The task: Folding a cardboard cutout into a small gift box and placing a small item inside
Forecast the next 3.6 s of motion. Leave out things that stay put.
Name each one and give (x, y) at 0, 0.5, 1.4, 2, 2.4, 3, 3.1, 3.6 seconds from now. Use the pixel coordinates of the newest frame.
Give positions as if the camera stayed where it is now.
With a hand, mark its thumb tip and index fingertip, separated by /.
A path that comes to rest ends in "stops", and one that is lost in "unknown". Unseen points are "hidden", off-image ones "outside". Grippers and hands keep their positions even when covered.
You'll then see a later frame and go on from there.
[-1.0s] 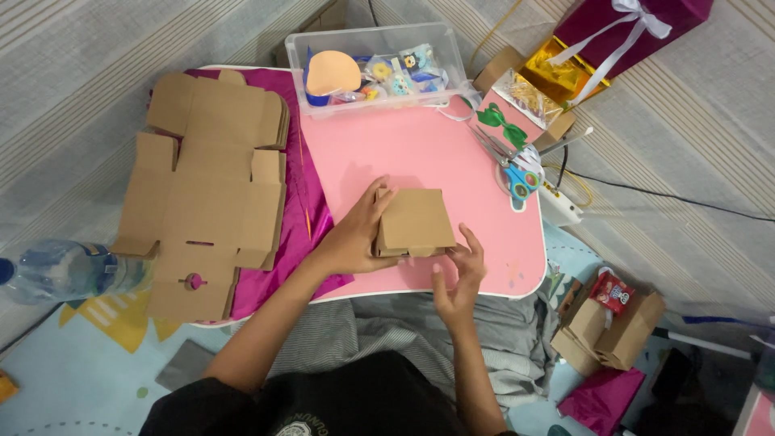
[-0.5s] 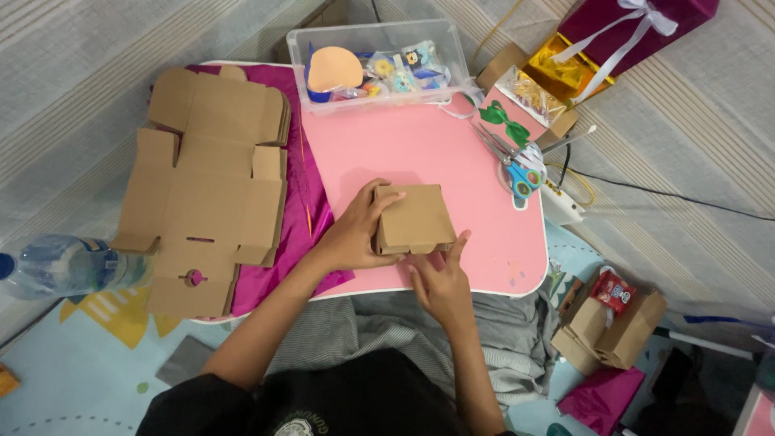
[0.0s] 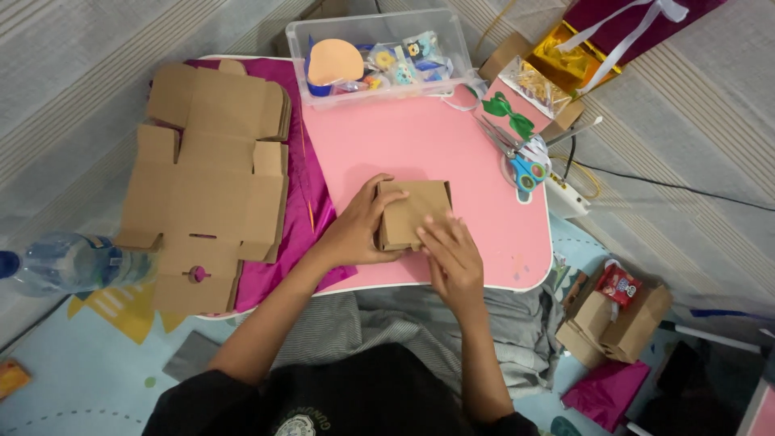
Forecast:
left hand: (399, 259)/(405, 195) (396, 259)/(405, 195) (406, 248)/(398, 179) (403, 239)/(400, 178) (395, 235)/(394, 175) (363, 279)/(374, 264) (378, 299)/(383, 283) (285, 250)/(257, 200)
right hand: (427, 247)/(420, 232) (417, 246)/(409, 235) (451, 226)/(456, 199) (442, 226)/(447, 198) (446, 228)/(451, 198) (434, 228)/(456, 197) (435, 229)/(457, 199) (404, 269)/(403, 268)

